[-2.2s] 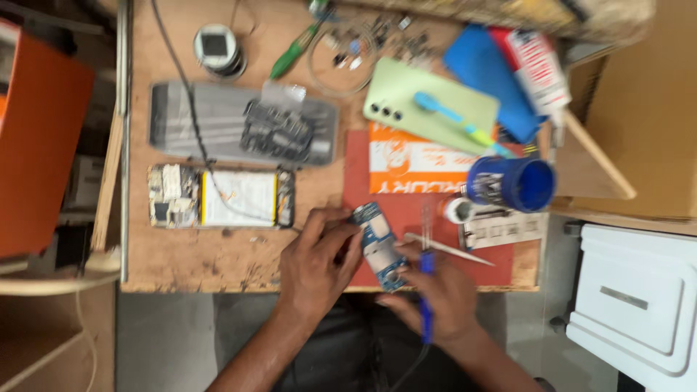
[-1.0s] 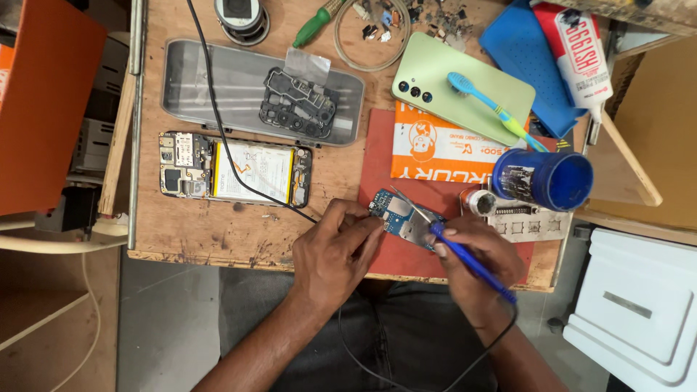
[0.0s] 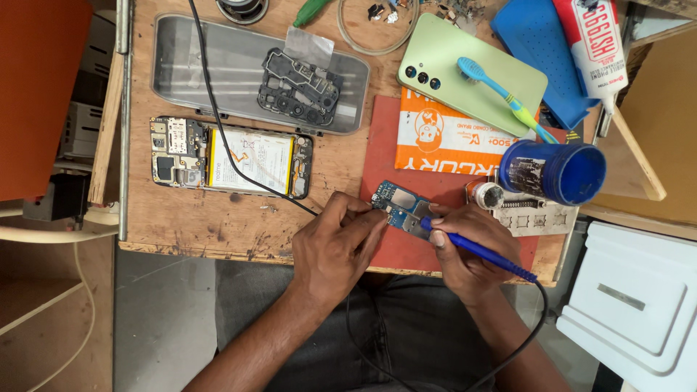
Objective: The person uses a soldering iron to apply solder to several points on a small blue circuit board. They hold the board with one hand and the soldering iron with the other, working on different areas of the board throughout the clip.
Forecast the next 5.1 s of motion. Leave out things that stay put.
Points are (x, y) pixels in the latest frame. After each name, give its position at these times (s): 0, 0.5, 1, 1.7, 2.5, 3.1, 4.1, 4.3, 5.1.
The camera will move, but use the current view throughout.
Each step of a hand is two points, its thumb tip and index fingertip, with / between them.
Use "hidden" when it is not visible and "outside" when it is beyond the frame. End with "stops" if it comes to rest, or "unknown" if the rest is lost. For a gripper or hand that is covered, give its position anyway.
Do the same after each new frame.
blue soldering iron: (461, 242) (458, 247) (456, 249) (456, 249) (457, 249) (456, 251) (450, 256) stops
left hand: (383, 223)/(380, 213) (384, 224)/(381, 213) (383, 224)/(381, 211) (384, 224)/(381, 213) (385, 224)/(380, 213) (373, 213)/(369, 208) (370, 207)/(369, 200) stops
right hand: (432, 227)/(439, 221) (432, 228)/(440, 225) (431, 229)/(438, 226) (432, 230)/(439, 228) (431, 230)/(440, 226) (432, 228)/(444, 233) (430, 232)/(444, 235) (430, 233)/(445, 236) (428, 233)/(441, 240)

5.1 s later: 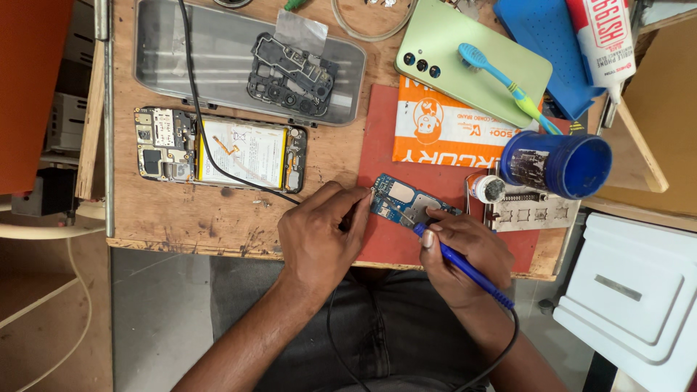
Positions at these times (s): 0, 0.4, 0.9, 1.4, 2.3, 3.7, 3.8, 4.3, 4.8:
blue soldering iron: (446, 252) (450, 245) (473, 254) (635, 277) (582, 234) (455, 253) (454, 254) (448, 256) (447, 259)
right hand: (427, 225)/(439, 231) (429, 218)/(442, 227) (454, 229)/(469, 232) (626, 234)/(628, 249) (558, 196)/(564, 219) (436, 229)/(450, 234) (436, 229)/(449, 232) (429, 229)/(442, 234) (428, 231)/(442, 234)

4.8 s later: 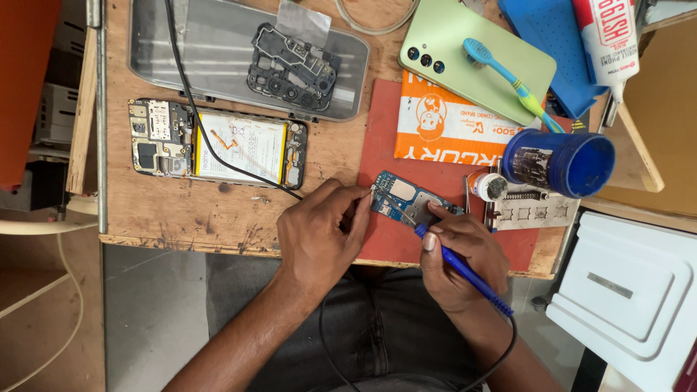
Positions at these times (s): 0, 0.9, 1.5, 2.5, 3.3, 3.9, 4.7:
blue soldering iron: (448, 255) (451, 256) (448, 255) (472, 249) (604, 1) outside outside
right hand: (428, 227)/(443, 229) (432, 228)/(446, 230) (428, 228)/(442, 230) (455, 227)/(465, 230) outside outside unknown

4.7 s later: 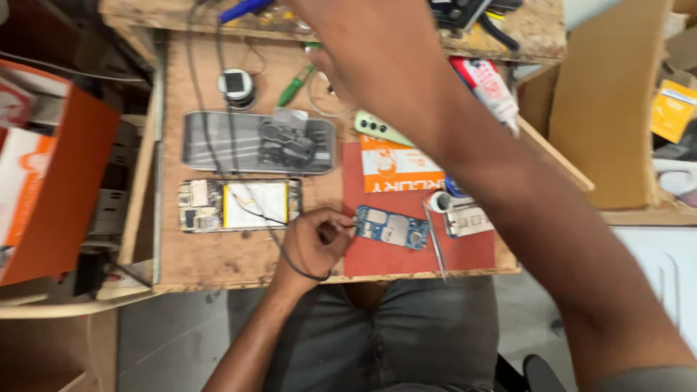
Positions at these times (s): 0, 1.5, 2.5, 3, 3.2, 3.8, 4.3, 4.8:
metal tweezers: (435, 241) (433, 236) (471, 259) (466, 257) (483, 256) (417, 241) (410, 239) (412, 238)

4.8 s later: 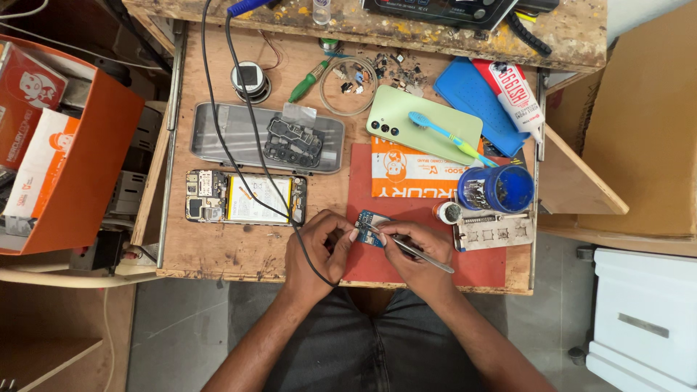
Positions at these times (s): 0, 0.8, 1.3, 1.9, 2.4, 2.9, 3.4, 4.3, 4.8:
metal tweezers: (414, 250) (414, 253) (416, 253) (446, 246) (434, 194) (429, 192) stops
left hand: (353, 230)/(348, 232) (345, 210)/(347, 219) (341, 209)/(342, 220) (340, 208)/(340, 220) (340, 209)/(341, 219) (328, 209)/(335, 214) (330, 215)/(337, 218) (355, 242)/(359, 240) (352, 232)/(353, 233)
right hand: (382, 238)/(383, 227) (384, 237)/(386, 231) (387, 237)/(392, 235) (415, 234)/(414, 222) (435, 216)/(440, 199) (384, 235)/(382, 213) (357, 240)/(355, 218) (383, 242)/(381, 235) (383, 249)/(388, 214)

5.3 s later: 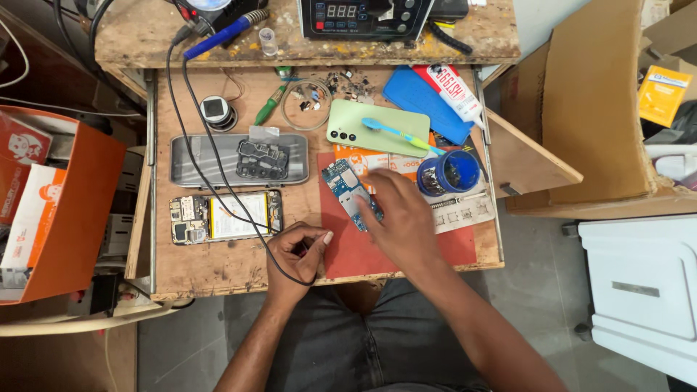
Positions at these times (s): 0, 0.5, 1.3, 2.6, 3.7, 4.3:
metal tweezers: (389, 189) (389, 189) (476, 229) (492, 161) (423, 267) (409, 276)
right hand: (364, 200)/(370, 177) (400, 185)/(402, 172) (472, 227)/(498, 187) (471, 173)/(474, 165) (434, 281)/(431, 263) (430, 296)/(417, 272)

